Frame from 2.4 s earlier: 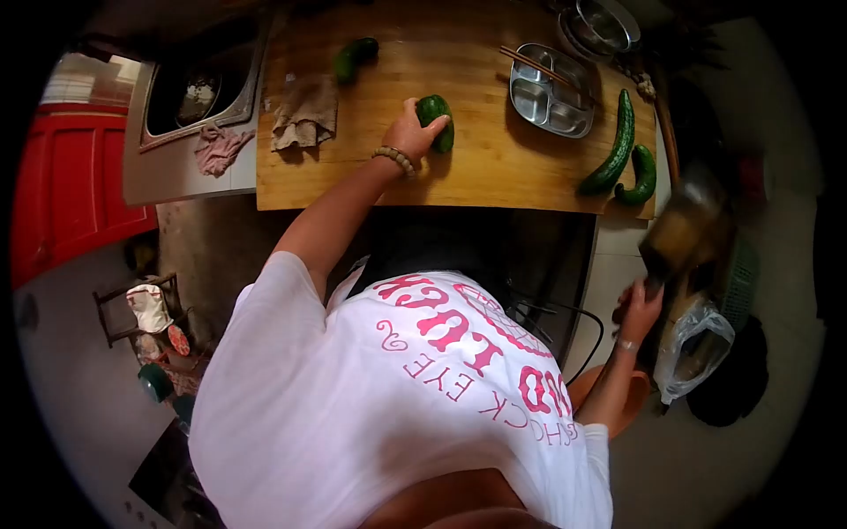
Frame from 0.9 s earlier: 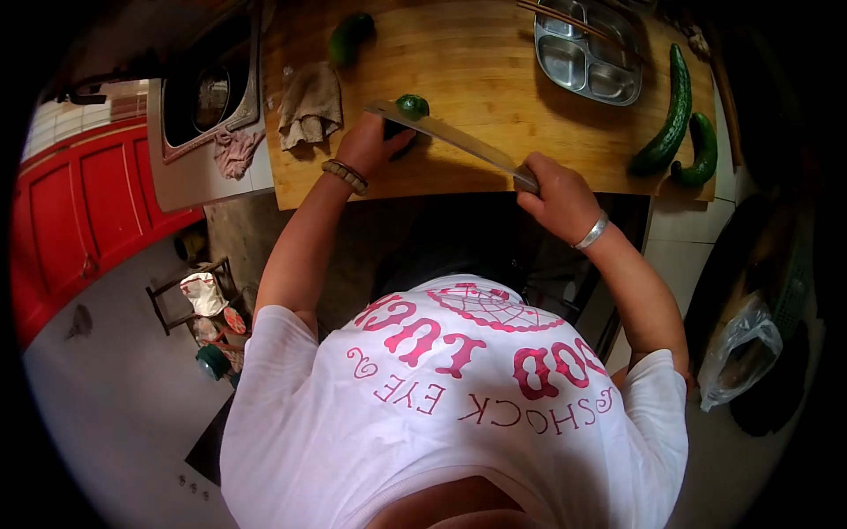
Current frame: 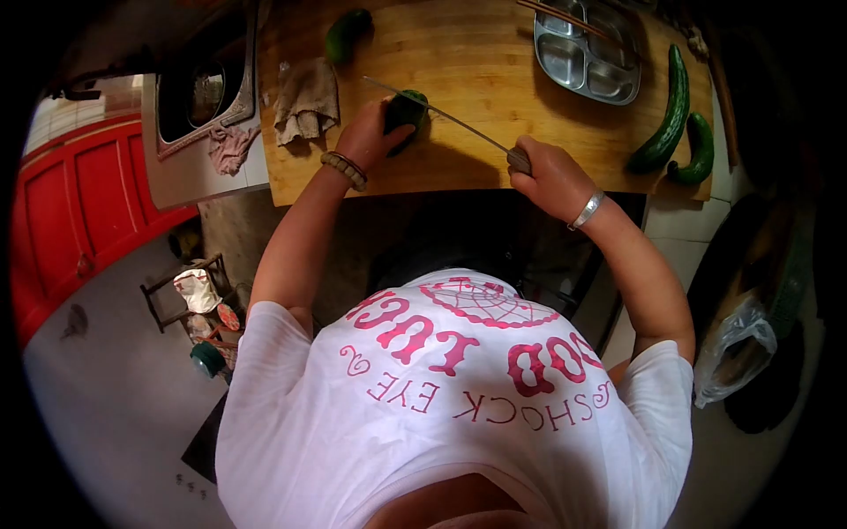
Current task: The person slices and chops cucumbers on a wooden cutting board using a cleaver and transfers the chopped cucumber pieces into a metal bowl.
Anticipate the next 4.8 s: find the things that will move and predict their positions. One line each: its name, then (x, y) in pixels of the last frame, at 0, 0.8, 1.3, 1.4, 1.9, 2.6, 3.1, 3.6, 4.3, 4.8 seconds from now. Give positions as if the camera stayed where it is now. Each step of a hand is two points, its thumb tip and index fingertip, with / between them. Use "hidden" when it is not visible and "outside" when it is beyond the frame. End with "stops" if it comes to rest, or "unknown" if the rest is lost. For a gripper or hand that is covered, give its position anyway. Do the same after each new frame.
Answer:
steel cleaver: (443, 115) (421, 92) (432, 112) (431, 114) (461, 74) (616, 175) (591, 121) (578, 118) (418, 130) (409, 151)
thick cucumber piece: (405, 118) (392, 128) (401, 122) (402, 123) (397, 127) (399, 124) (489, 99) stops
short curved cucumber piece: (344, 33) (344, 33) (344, 33) (344, 33) (344, 33) (344, 33) (344, 33) (347, 26) (384, 146) (386, 150)
left hand: (408, 128)/(394, 110) (367, 130)/(338, 115) (394, 130)/(383, 109) (393, 131)/(383, 108) (391, 138)/(381, 113) (401, 120)/(386, 93) (513, 105)/(475, 85) (353, 30)/(332, 10) (385, 147)/(367, 134) (388, 147)/(369, 129)
right hand: (513, 174)/(524, 162) (487, 158)/(501, 149) (490, 182)/(504, 173) (490, 181)/(502, 170) (514, 155)/(524, 146) (634, 256)/(644, 255) (612, 185)/(623, 179) (612, 200)/(620, 192) (481, 198)/(496, 184) (476, 209)/(490, 195)

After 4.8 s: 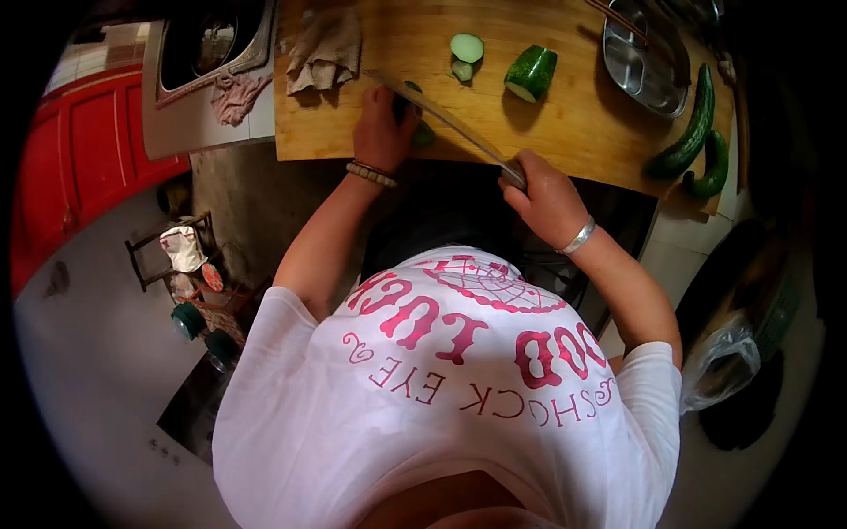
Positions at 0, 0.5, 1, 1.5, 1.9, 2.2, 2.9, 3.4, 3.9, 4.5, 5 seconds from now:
steel cleaver: (441, 115) (435, 108) (442, 75) (431, 118) (425, 115) (433, 103) (595, 118) (592, 121) (613, 130) (613, 137) (616, 121)
short curved cucumber piece: (410, 112) (414, 111) (385, 114) (384, 116) (384, 115) (383, 112) (381, 114) (381, 114) (381, 114) (433, 118) (461, 67)
cucumber end trimmings: (466, 53) (466, 53) (466, 53) (466, 53) (466, 53) (466, 53) (472, 54) (423, 16) outside stops
left hand: (413, 109)/(396, 87) (411, 106)/(397, 86) (376, 106)/(356, 92) (379, 114)/(346, 106) (377, 110)/(346, 101) (375, 109)/(348, 98) (446, 103)/(477, 89) (399, 8)/outside (376, 62)/(381, 43) (434, 137)/(425, 106) (549, 89)/(523, 44)
right hand: (505, 184)/(520, 172) (498, 171)/(511, 161) (497, 151)/(515, 143) (507, 177)/(521, 165) (507, 174)/(517, 163) (498, 161)/(510, 150) (598, 223)/(611, 220) (584, 219)/(598, 218) (605, 224)/(617, 221) (625, 228)/(637, 220) (624, 206)/(625, 200)

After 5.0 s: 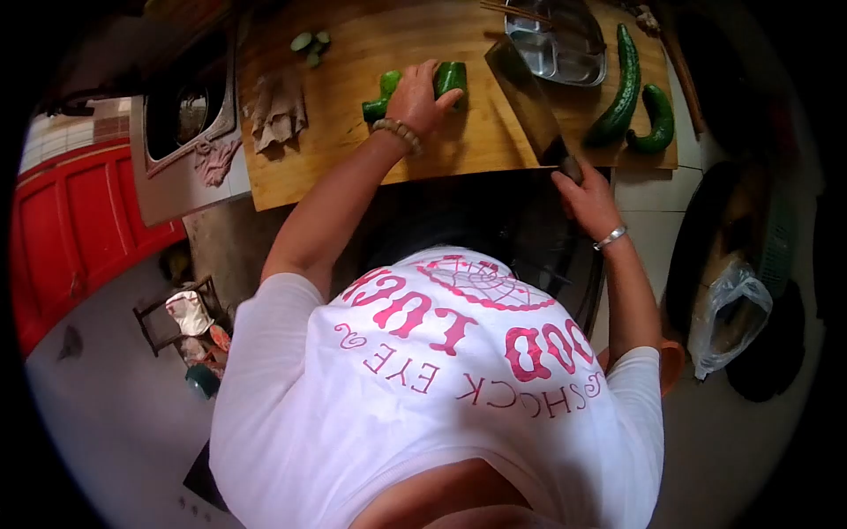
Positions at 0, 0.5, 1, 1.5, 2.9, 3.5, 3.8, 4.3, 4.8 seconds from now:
steel cleaver: (527, 103) (488, 101) (471, 81) (472, 91) (457, 78) (461, 101) (461, 103) (457, 105) (437, 96)
thick cucumber piece: (450, 83) (449, 85) (446, 84) (443, 87) (430, 93) (434, 94) (433, 94) (432, 93) (428, 106)
left hand: (462, 95)/(432, 64) (464, 88)/(431, 73) (463, 92)/(434, 73) (456, 92)/(427, 72) (443, 100)/(423, 83) (443, 100)/(421, 83) (442, 105)/(423, 83) (439, 105)/(423, 88) (438, 105)/(420, 98)
right hand: (555, 177)/(559, 173) (521, 178)/(538, 176) (496, 148)/(509, 147) (500, 175)/(515, 173) (489, 154)/(506, 146) (490, 184)/(510, 181) (487, 190)/(504, 185) (484, 191)/(499, 185) (462, 164)/(478, 158)

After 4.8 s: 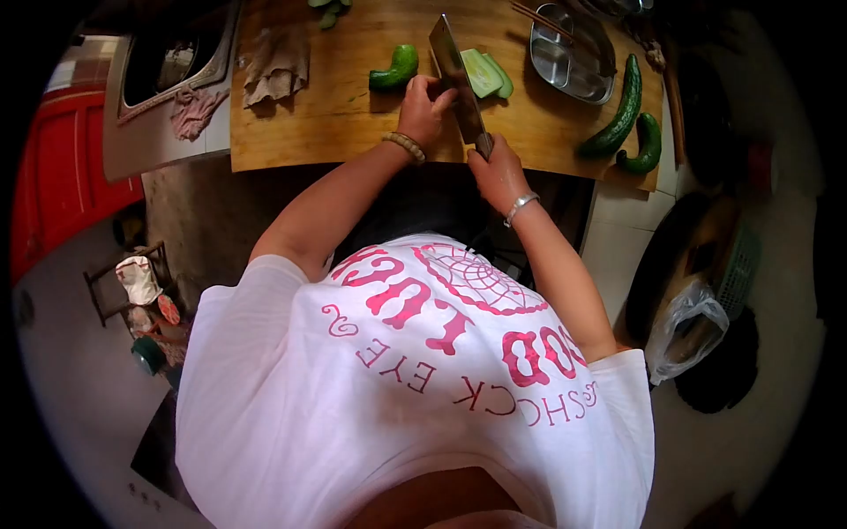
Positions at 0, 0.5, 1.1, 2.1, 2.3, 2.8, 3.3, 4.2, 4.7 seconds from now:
steel cleaver: (457, 82) (465, 72) (458, 80) (482, 53) (493, 62) (456, 111) (477, 115) (503, 119) (488, 108)
left hand: (453, 91)/(434, 81) (439, 93)/(425, 78) (431, 89)/(421, 78) (428, 97)/(418, 77) (425, 99)/(416, 77) (439, 79)/(455, 62) (433, 60)/(435, 57) (423, 99)/(434, 84) (431, 96)/(434, 74)
right hand: (469, 153)/(484, 149) (480, 142)/(487, 143) (472, 155)/(480, 154) (498, 138)/(511, 138) (508, 148)/(519, 148) (507, 160)/(513, 142) (531, 188)/(541, 167) (526, 199)/(537, 194) (517, 180)/(529, 175)

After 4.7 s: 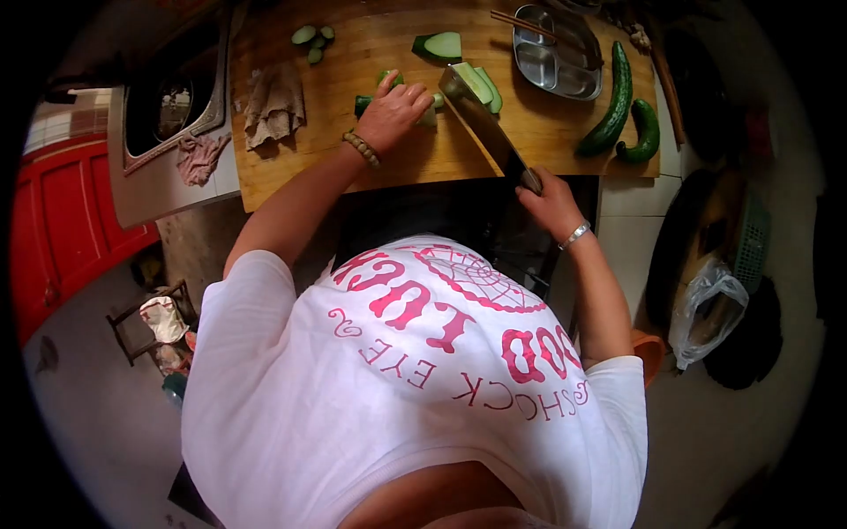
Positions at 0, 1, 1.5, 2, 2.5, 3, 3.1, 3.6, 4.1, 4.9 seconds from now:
steel cleaver: (482, 123) (487, 121) (471, 95) (455, 80) (476, 62) (487, 101) (477, 106) (460, 88) (440, 84) (437, 95)
angled cucumber wedge: (438, 46) (437, 59) (435, 74) (432, 76) (437, 69) (426, 75) (421, 77) (415, 78) (413, 81) hidden
left hand: (425, 118)/(425, 96) (418, 57)/(438, 35) (419, 81)/(426, 68) (421, 79)/(433, 65) (414, 67)/(436, 51) (416, 93)/(421, 60) (413, 97)/(412, 59) (411, 127)/(410, 103) (423, 117)/(415, 101) (419, 110)/(422, 99)
right hand: (519, 191)/(531, 183) (511, 194)/(523, 191) (496, 169)/(508, 167) (478, 148)/(494, 146) (489, 137)/(495, 138) (505, 181)/(513, 180) (498, 180)/(508, 178) (474, 154)/(483, 156) (466, 149)/(477, 149) (460, 162)/(476, 156)

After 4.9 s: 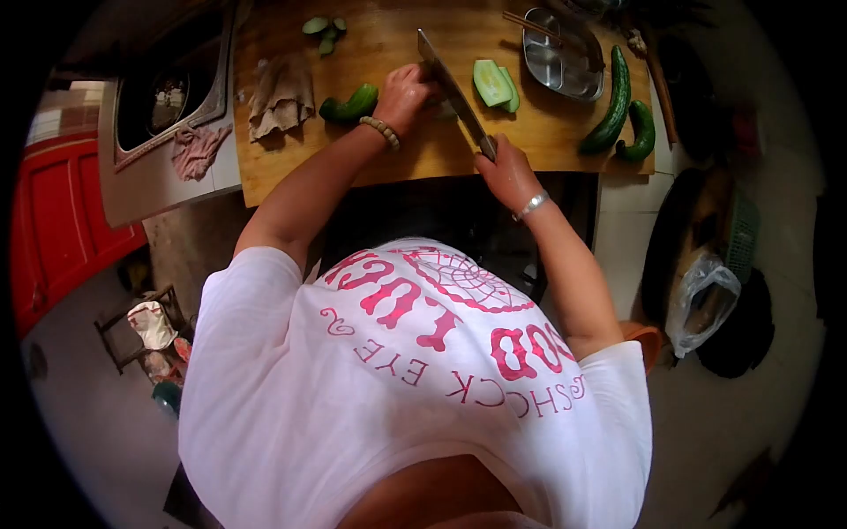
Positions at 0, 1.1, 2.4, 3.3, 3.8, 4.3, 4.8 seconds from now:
steel cleaver: (454, 90) (458, 75) (459, 101) (453, 105) (448, 100) (445, 91) (436, 98)
left hand: (433, 104)/(437, 94) (436, 114)/(439, 102) (428, 107)/(429, 95) (422, 104)/(421, 96) (424, 101)/(422, 96) (418, 101)/(420, 96) (415, 103)/(419, 97)
right hand: (476, 156)/(490, 151) (479, 150)/(491, 150) (484, 172)/(496, 166) (478, 172)/(493, 166) (473, 169)/(490, 162) (470, 162)/(488, 157) (462, 163)/(478, 159)

